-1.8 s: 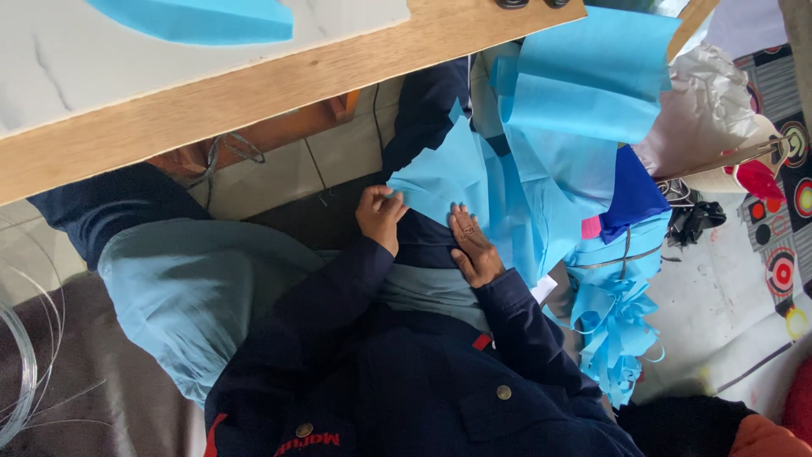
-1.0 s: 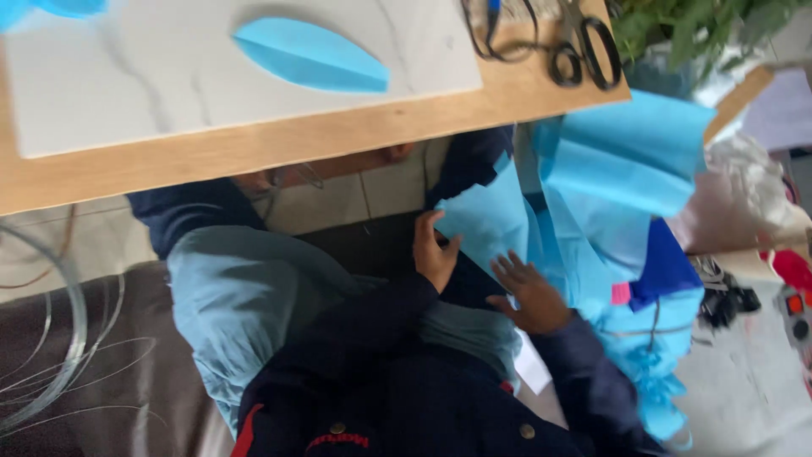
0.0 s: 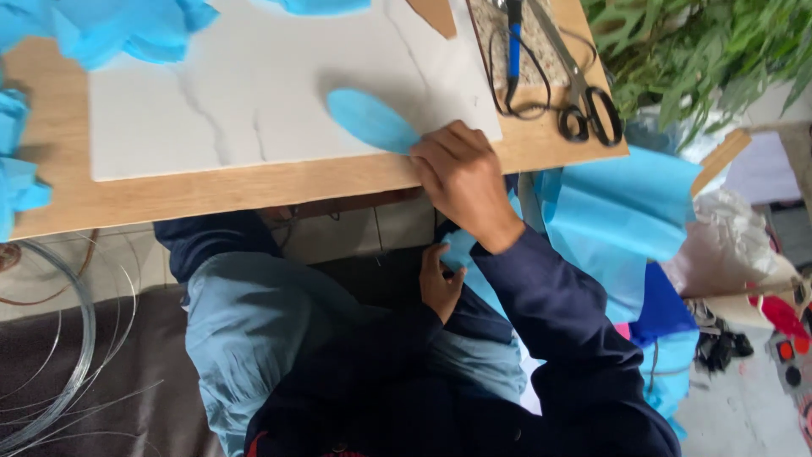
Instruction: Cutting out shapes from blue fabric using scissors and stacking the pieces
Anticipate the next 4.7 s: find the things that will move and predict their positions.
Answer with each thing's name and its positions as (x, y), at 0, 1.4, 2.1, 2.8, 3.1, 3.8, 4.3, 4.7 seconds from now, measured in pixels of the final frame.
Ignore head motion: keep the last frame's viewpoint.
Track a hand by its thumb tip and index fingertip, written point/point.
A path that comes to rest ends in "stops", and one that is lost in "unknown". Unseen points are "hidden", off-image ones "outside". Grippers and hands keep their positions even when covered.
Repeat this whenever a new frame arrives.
blue petal-shaped fabric cutout: (378, 123) (468, 263) (467, 260) (462, 258) stops
folded light blue fabric sheet: (477, 269) (499, 242) (497, 239) (495, 238) stops
left hand: (458, 264)/(446, 245) (460, 259)/(449, 242) (454, 255)/(446, 241) (447, 255)/(428, 240) (443, 255)/(431, 257) (452, 257)/(453, 256) stops
right hand: (416, 155)/(417, 158) (478, 278)/(492, 275) (483, 269)/(492, 272) (479, 266)/(488, 266) stops

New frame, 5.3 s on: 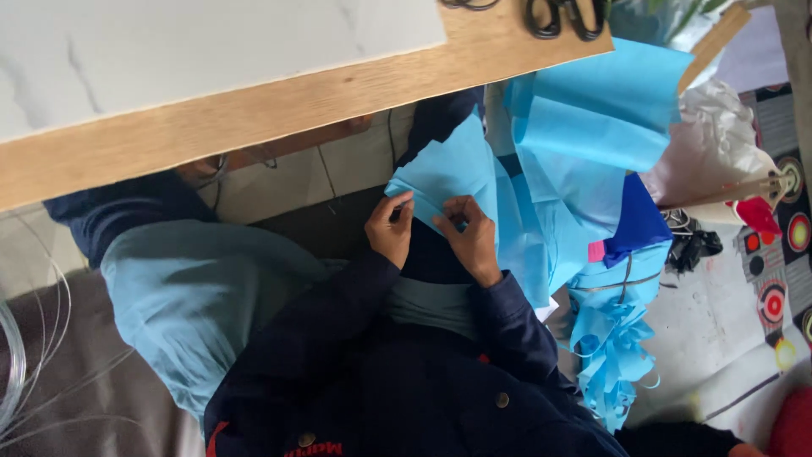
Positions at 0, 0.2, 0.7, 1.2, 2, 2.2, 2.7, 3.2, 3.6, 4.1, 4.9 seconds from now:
blue petal-shaped fabric cutout: (421, 199) (422, 201) (421, 200) (423, 199) (421, 198) (421, 198) (413, 186) (413, 185) (414, 184) (414, 183) (404, 179)
left hand: (409, 204)/(410, 194) (410, 203)/(411, 192) (417, 208)/(410, 193) (421, 209)/(410, 191) (421, 210)/(409, 190) (421, 210)/(409, 190) (411, 198)/(402, 177) (416, 200)/(416, 190) (429, 204)/(417, 185) (426, 205)/(415, 185) (419, 200)/(407, 181)
right hand: (434, 218)/(448, 208) (440, 220)/(455, 206) (444, 220)/(457, 206) (445, 225)/(462, 210) (443, 226)/(463, 215) (443, 226)/(463, 216) (435, 215)/(453, 207) (437, 217)/(455, 209) (441, 217)/(452, 214) (441, 225)/(445, 221) (452, 219)/(449, 220)

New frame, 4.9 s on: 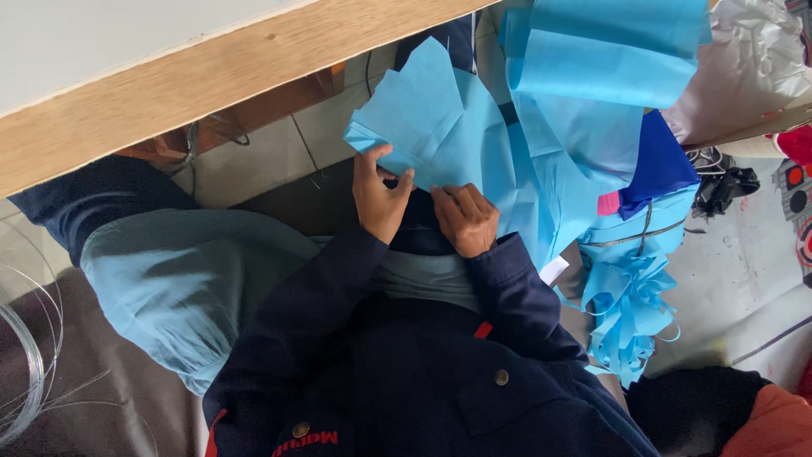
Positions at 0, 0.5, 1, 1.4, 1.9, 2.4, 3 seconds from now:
black-handled scissors: hidden hidden hidden hidden outside outside (562, 212)
left hand: (405, 172)/(388, 152) (406, 172)/(384, 150) (419, 177)/(382, 146) (421, 182)/(382, 147) (421, 185)/(383, 149) (423, 188)/(386, 153) (432, 176)/(395, 143)
right hand: (437, 192)/(435, 194) (433, 193)/(433, 195) (431, 192)/(434, 199) (430, 196)/(432, 197) (463, 190)/(472, 179) outside (561, 276)/(550, 212)

